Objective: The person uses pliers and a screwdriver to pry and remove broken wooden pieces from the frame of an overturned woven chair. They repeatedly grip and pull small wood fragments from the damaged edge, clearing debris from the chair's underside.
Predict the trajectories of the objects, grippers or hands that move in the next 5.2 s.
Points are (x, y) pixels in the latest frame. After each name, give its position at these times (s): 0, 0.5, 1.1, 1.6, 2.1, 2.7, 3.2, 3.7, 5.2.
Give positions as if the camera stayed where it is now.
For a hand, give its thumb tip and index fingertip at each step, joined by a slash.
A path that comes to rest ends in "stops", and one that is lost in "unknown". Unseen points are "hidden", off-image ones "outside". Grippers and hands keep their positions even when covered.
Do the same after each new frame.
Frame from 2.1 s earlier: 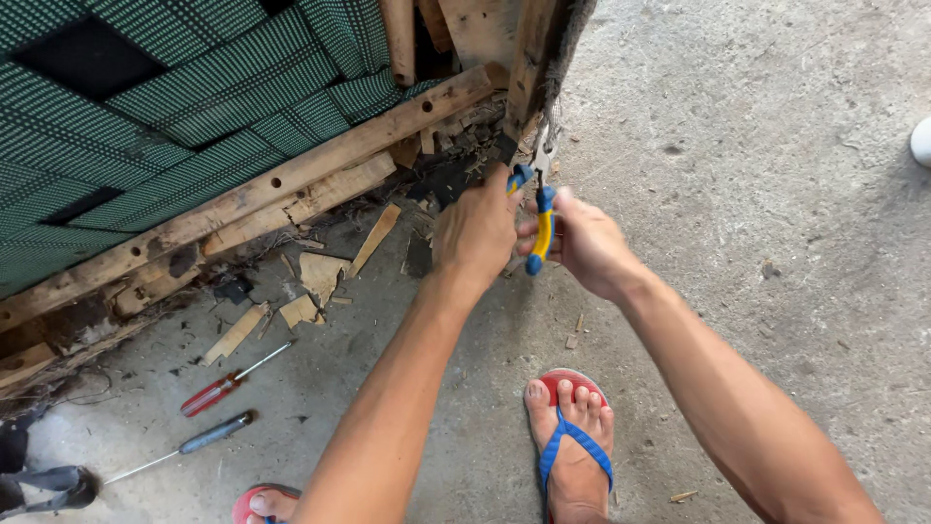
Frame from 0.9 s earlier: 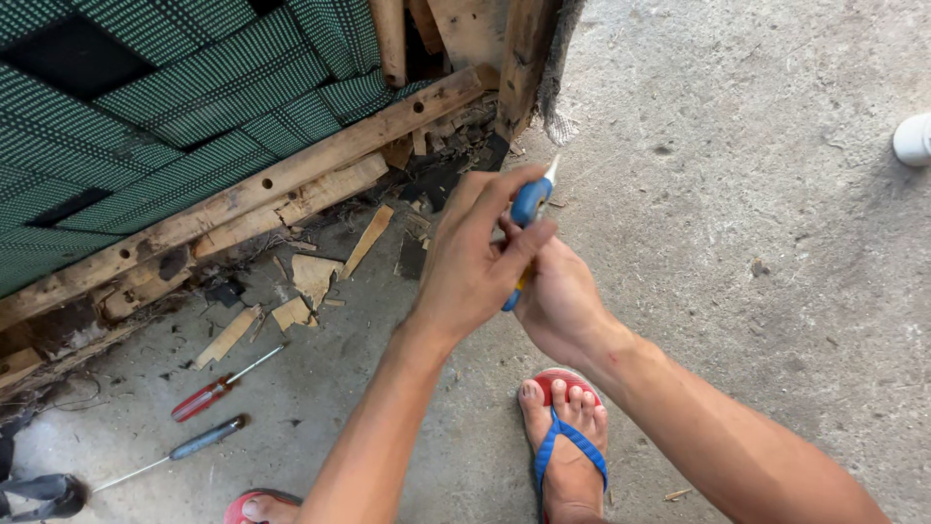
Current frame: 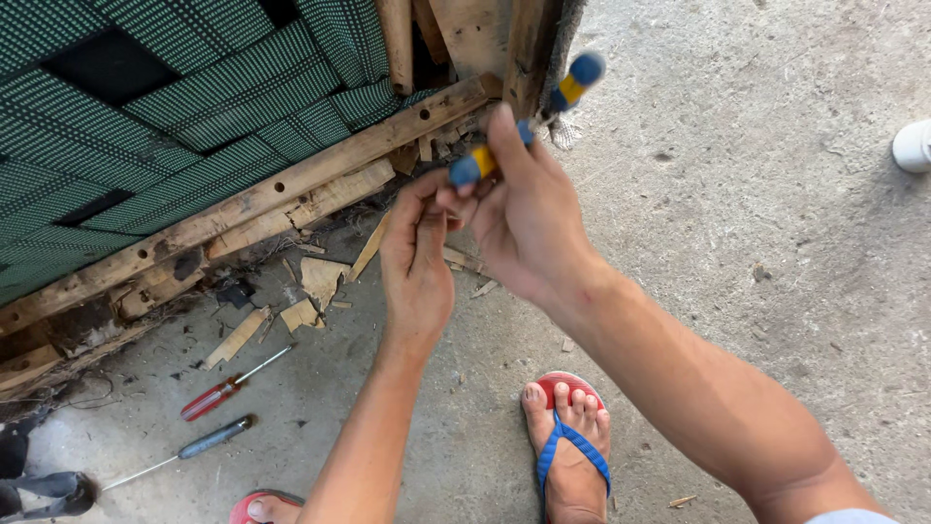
blue and yellow needle-nose pliers: (532, 128) (532, 99) (526, 87) (552, 62) (580, 52) (621, 40) hidden hidden outside
left hand: (431, 201)/(453, 175) (502, 101)/(491, 81) (491, 39)/(481, 37) (510, 7)/(503, 6) (607, 60)/outside (494, 87)/(482, 40) unknown
right hand: (509, 115)/(486, 135) (508, 107)/(468, 116) (601, 122)/(627, 66) (558, 94)/(624, 4) (538, 80)/(648, 2) outside outside/(657, 16) (664, 36)/outside outside

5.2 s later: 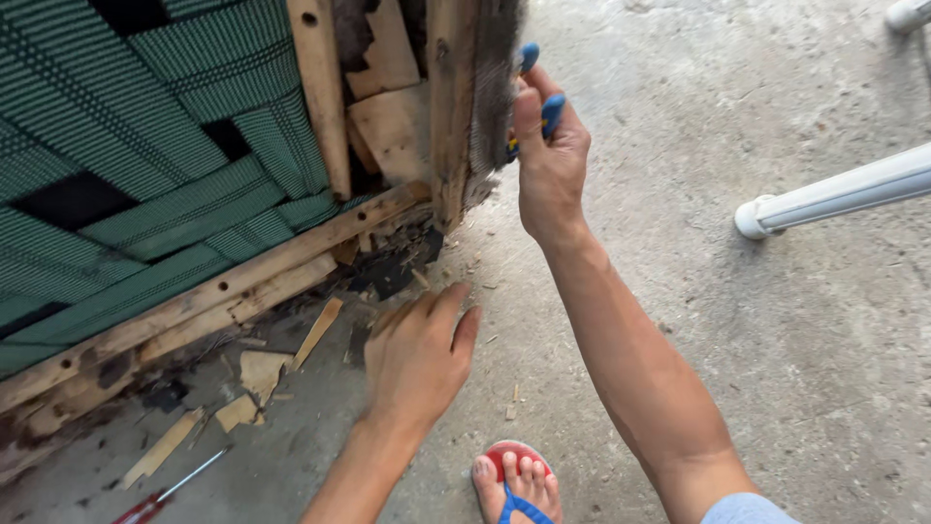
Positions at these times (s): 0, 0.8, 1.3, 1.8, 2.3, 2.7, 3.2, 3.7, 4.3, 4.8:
blue and yellow needle-nose pliers: (529, 111) (517, 33) (525, 138) (502, 151) (509, 208) (527, 253) (495, 324) (512, 226) (494, 177) (490, 186)
left hand: (474, 313)/(462, 290) (461, 366)/(450, 341) (469, 352)/(451, 331) (476, 305)/(451, 264) (493, 224)/(484, 188) (491, 281)/(490, 254) (461, 358)/(474, 345) (461, 350)/(444, 311) (461, 340)/(443, 303) (458, 329)/(442, 296)
right hand: (524, 103)/(514, 79) (485, 40)/(450, 49) (538, 116)/(510, 96) (503, 157)/(500, 92) (533, 208)/(539, 193) (594, 275)/(577, 243) (502, 326)/(463, 300) (509, 263)/(523, 206) (505, 211)/(517, 157) (473, 192)/(491, 171)

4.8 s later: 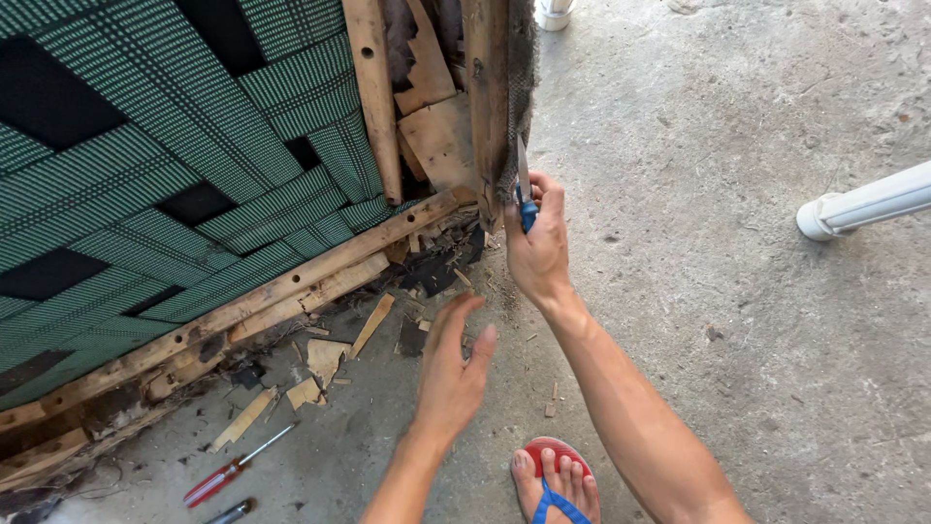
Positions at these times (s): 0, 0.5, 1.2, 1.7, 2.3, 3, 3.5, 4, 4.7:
blue and yellow needle-nose pliers: (525, 192) (536, 193) (523, 218) (520, 213) (521, 209) (528, 202) (530, 199) (537, 178) (536, 189)
left hand: (492, 326)/(479, 296) (504, 217)/(492, 203) (516, 248)/(492, 245) (518, 257)/(508, 248) (508, 253)/(512, 254) (509, 263)/(507, 249) (509, 170)/(478, 145) (507, 174)/(480, 156) (504, 168)/(480, 144)
right hand: (508, 198)/(527, 178) (517, 208)/(529, 186) (526, 213)/(502, 214) (513, 209)/(506, 204) (487, 235)/(543, 192) (507, 224)/(556, 158) (518, 209)/(548, 161) (512, 196)/(503, 179) (531, 197)/(545, 148)

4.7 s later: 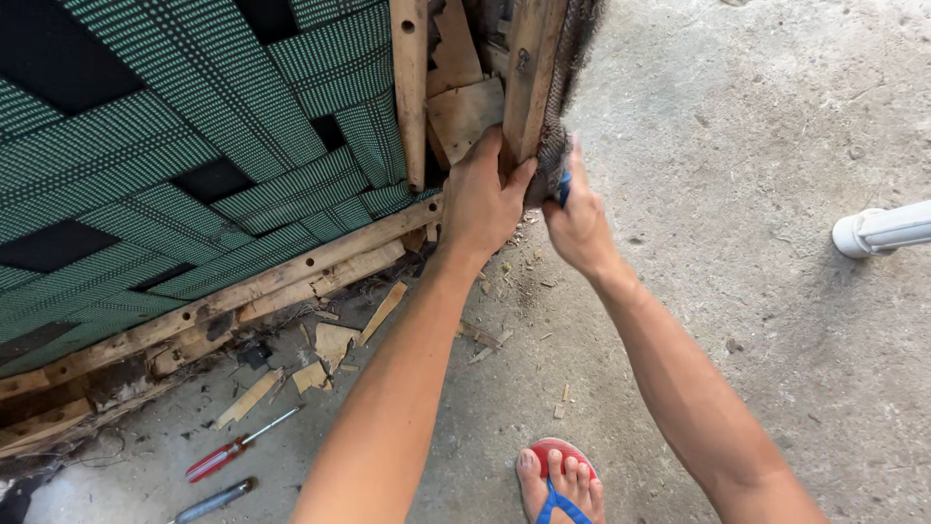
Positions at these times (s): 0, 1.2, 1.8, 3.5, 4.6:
blue and yellow needle-nose pliers: (563, 183) (506, 286) (464, 306) (478, 317) (539, 280)
left hand: (535, 161)/(511, 133) (516, 301)/(497, 266) (471, 316)/(470, 300) (418, 319)/(423, 302) (474, 244)/(463, 220)
right hand: (556, 192)/(577, 141) (526, 285)/(522, 249) (464, 364)/(477, 277) (471, 338)/(487, 348) (522, 296)/(538, 244)

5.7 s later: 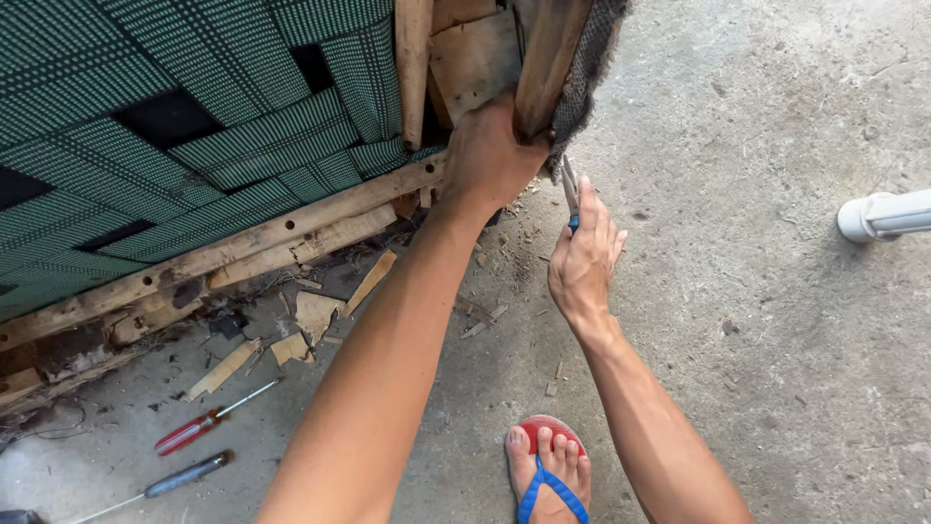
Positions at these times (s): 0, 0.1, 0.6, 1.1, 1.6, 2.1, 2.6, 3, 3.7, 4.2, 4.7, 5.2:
blue and yellow needle-nose pliers: (573, 210) (568, 212) (558, 202) (542, 229) (530, 231) (525, 240) (527, 230) (535, 223) (547, 210) (557, 197) (549, 215) (555, 214)
left hand: (548, 141)/(524, 109) (550, 138)/(529, 102) (556, 132)/(531, 90) (553, 132)/(531, 106) (543, 139)/(519, 108) (542, 145)/(526, 110) (523, 252)/(502, 236) (521, 258)/(513, 251) (504, 253)/(510, 233) (550, 136)/(522, 113) (541, 157)/(524, 118) (538, 150)/(515, 121)
right hand: (573, 229)/(587, 178) (570, 233)/(583, 182) (564, 221)/(570, 174) (540, 211)/(526, 225) (533, 211)/(512, 223) (545, 210)/(511, 231) (543, 209)/(522, 225) (530, 210)/(533, 208) (538, 228)/(578, 190) (558, 211)/(568, 173) (550, 231)/(523, 218) (545, 227)/(552, 200)

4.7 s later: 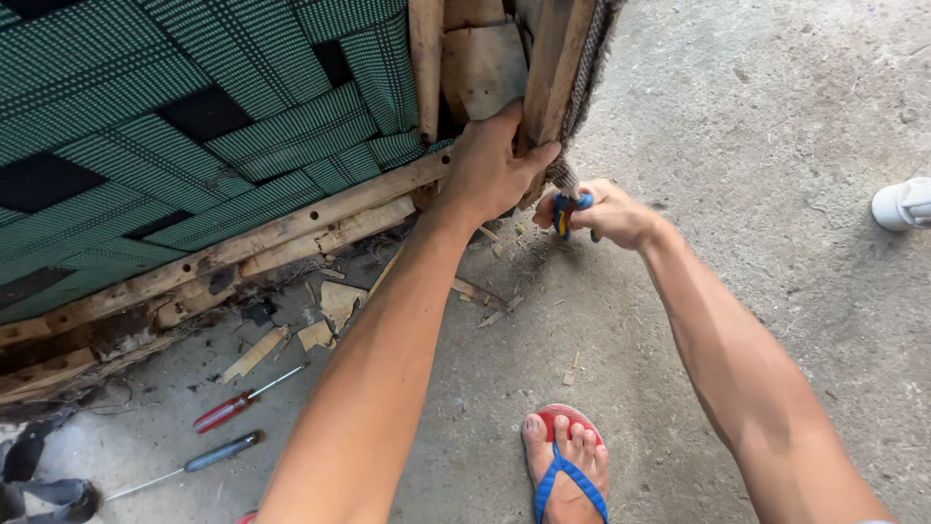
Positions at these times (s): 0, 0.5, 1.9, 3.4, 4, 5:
blue and yellow needle-nose pliers: (567, 207) (573, 206) (585, 129) (635, 142) (603, 124) (609, 70)
left hand: (557, 146)/(540, 109) (553, 139)/(531, 112) (553, 111)/(529, 90) (568, 97)/(535, 86) (607, 124)/(563, 83) (559, 84)/(552, 66)
right hand: (568, 222)/(541, 209) (563, 219)/(570, 192) (578, 155)/(605, 108) (620, 160)/(631, 132) (583, 138)/(601, 111) (586, 127)/(666, 39)

